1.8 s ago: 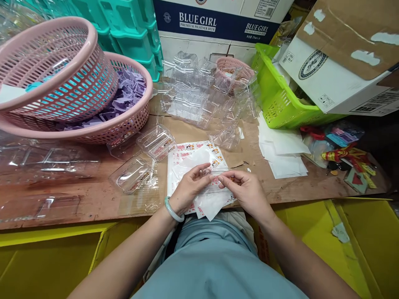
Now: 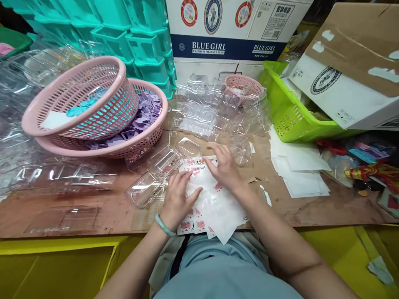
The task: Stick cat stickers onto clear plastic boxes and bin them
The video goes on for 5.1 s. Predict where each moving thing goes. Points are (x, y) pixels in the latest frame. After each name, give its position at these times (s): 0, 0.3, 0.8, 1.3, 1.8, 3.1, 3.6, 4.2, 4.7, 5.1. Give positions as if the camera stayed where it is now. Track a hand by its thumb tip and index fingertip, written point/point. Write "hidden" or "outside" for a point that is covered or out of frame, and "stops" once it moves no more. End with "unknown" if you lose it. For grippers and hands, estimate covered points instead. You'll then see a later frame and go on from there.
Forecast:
clear plastic box: (239, 154) (239, 154) (239, 154) (239, 154) (239, 154) (244, 146) (229, 174) (227, 185) stops
nearly empty white sticker sheet: (219, 208) (222, 209) (224, 202) (222, 197) (222, 199) (306, 157) stops
cat sticker: (221, 186) (225, 188) (240, 192) (243, 186) hidden (286, 164) (252, 167) (233, 189) (232, 188) (231, 186)
left hand: (200, 187)/(195, 171) (202, 181)/(202, 180) (213, 200)/(188, 172) (230, 193)/(224, 176) (230, 195)/(228, 186) (243, 157)/(252, 145) (222, 175)/(222, 166) (222, 188)/(222, 173) (222, 187)/(222, 172) (226, 188)/(225, 174)
right hand: (205, 158)/(205, 150) (229, 190)/(227, 180) (239, 187)/(240, 175) (233, 201)/(239, 180) (249, 187)/(241, 183) (280, 171)/(283, 164) (257, 169)/(253, 168) (237, 189)/(237, 195) (235, 186)/(235, 193) (233, 186)/(233, 192)

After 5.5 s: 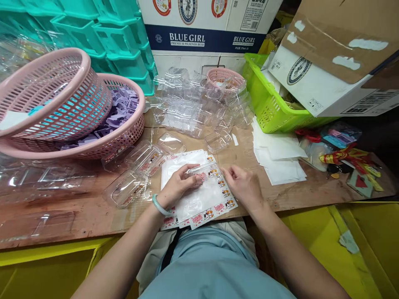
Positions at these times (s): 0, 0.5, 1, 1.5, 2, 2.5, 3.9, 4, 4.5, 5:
clear plastic box: (203, 174) (195, 185) (108, 175) (107, 175) (109, 172) stops
nearly empty white sticker sheet: (193, 191) (193, 191) (187, 193) (188, 201) (207, 171) (280, 143) (285, 147) stops
cat sticker sheet: hidden hidden hidden hidden (207, 204) (207, 204) (202, 195) (202, 195) (201, 178) (197, 175)
cat sticker: (206, 174) (199, 191) (170, 185) (141, 179) (113, 174) stops
left hand: (204, 177)/(201, 168) (192, 199)/(190, 177) (115, 179)/(89, 162) (116, 174)/(82, 162) (210, 173)/(211, 170) (269, 140)/(265, 145) (190, 182)/(187, 179) (184, 197)/(182, 202) (195, 210)/(193, 217) (206, 208)/(203, 211)
right hand: (222, 171)/(229, 181) (203, 183)/(200, 168) (163, 187)/(154, 174) (200, 227)/(193, 201) (244, 196)/(233, 185) (320, 141)/(314, 135) (222, 216)/(212, 194) (215, 228)/(202, 214) (200, 225)/(197, 210) (210, 206)/(204, 205)

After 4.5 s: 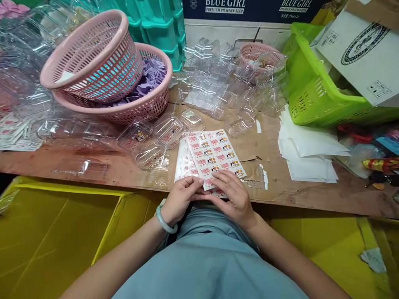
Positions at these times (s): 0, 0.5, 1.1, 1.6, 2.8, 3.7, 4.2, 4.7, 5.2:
clear plastic box: (240, 125) (240, 125) (240, 125) (240, 125) (238, 147) (222, 164) (214, 160) stops
cat sticker sheet: (215, 158) (212, 154) (211, 154) (208, 162) (208, 179) stops
cat sticker: (211, 172) (216, 169) (214, 171) hidden (271, 128) (237, 139) (223, 158) (213, 161) (209, 161)
left hand: (207, 180)/(204, 188) (218, 181)/(214, 184) (220, 181)/(216, 187) (210, 177)/(219, 175) (234, 141)/(240, 136) (207, 151)/(209, 148) (203, 155)/(204, 148) (200, 155)/(203, 148) (200, 156)/(203, 149)
right hand: (210, 196)/(209, 181) (222, 182)/(216, 179) (225, 178)/(222, 177) (224, 180)/(222, 168) (252, 144)/(278, 126) (222, 165)/(241, 134) (231, 156)/(229, 157) (214, 159)/(215, 165) (210, 159)/(213, 166)

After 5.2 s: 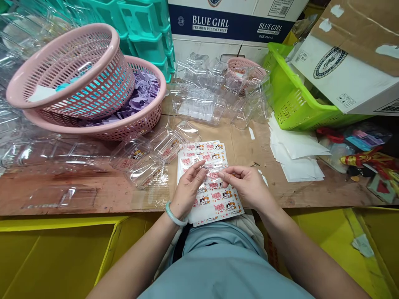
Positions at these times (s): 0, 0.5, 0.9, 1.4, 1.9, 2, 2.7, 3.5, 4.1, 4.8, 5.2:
clear plastic box: (213, 172) (212, 171) (212, 170) (213, 171) (216, 175) (218, 174) (213, 173) (213, 173) (214, 172) (201, 165) (180, 125)
cat sticker: (216, 174) (215, 175) (215, 174) (214, 176) (214, 176) (216, 176) (214, 175) (213, 174) (215, 175) (206, 168) hidden
left hand: (205, 170)/(205, 161) (204, 171)/(204, 161) (209, 177)/(205, 161) (207, 173)/(206, 161) (205, 174)/(205, 161) (204, 173)/(204, 161) (204, 172)/(204, 160) (204, 172)/(204, 160) (214, 177)/(206, 166) (193, 173)/(186, 155) (188, 172)/(188, 159)
right hand: (218, 174)/(219, 180) (216, 172)/(219, 180) (218, 173)/(217, 178) (217, 175)/(215, 181) (220, 188)/(215, 189) (223, 185)/(219, 186) (217, 172)/(219, 178) (215, 172)/(216, 177) (223, 176)/(221, 177) (215, 170)/(214, 147) (181, 121)/(187, 109)

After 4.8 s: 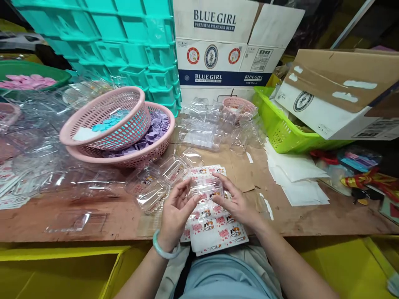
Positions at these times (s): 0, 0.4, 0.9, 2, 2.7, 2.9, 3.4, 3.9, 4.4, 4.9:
clear plastic box: (204, 189) (185, 152) stops
cat sticker sheet: (214, 218) (214, 218) (214, 218) (211, 206) (219, 200) (220, 200) (220, 199) (217, 211) stops
cat sticker: hidden hidden hidden (204, 224) hidden hidden hidden (241, 189) (232, 191) (261, 175)
left hand: (197, 196)/(191, 180) (193, 196)/(192, 183) (210, 188)/(213, 177) (202, 229)/(199, 238) (213, 220)/(216, 224) (213, 220)/(218, 224) (215, 222)/(218, 224) (203, 230)/(197, 213) (228, 191)/(229, 194) (247, 146)/(241, 129)
right hand: (216, 193)/(215, 172) (187, 150)/(192, 140) (231, 148)/(245, 137) (217, 245)/(207, 223) (216, 218)/(208, 210) (214, 221)/(207, 209) (215, 220)/(208, 209) (246, 184)/(239, 181) (233, 198)/(233, 182) (266, 172)/(264, 174)

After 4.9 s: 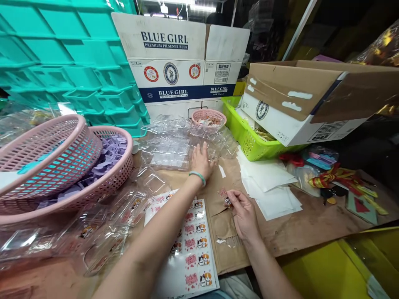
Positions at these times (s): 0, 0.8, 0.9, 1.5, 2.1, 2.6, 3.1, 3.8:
clear plastic box: (201, 154) (189, 189) (188, 190) (173, 210) (169, 233) (165, 242) (164, 241) (171, 234)
clear plastic box: hidden (213, 159) (211, 160) (202, 197) (200, 184) stops
cat sticker: (226, 198) (220, 143) (212, 142) (195, 172) (198, 201) (164, 251) (161, 251) (172, 242)
left hand: (214, 161)/(207, 144) (196, 193)/(196, 182) (196, 196)/(196, 186) (171, 217)/(172, 206) (160, 247)/(166, 224) (154, 239)/(165, 223) (154, 240)/(165, 223) (162, 246)/(166, 224)
right hand: (230, 193)/(229, 194) (201, 167)/(214, 146) (200, 168)/(213, 146) (194, 223)/(200, 172) (189, 214)/(193, 200) (164, 246)/(170, 248) (163, 244)/(168, 251) (177, 234)/(197, 205)

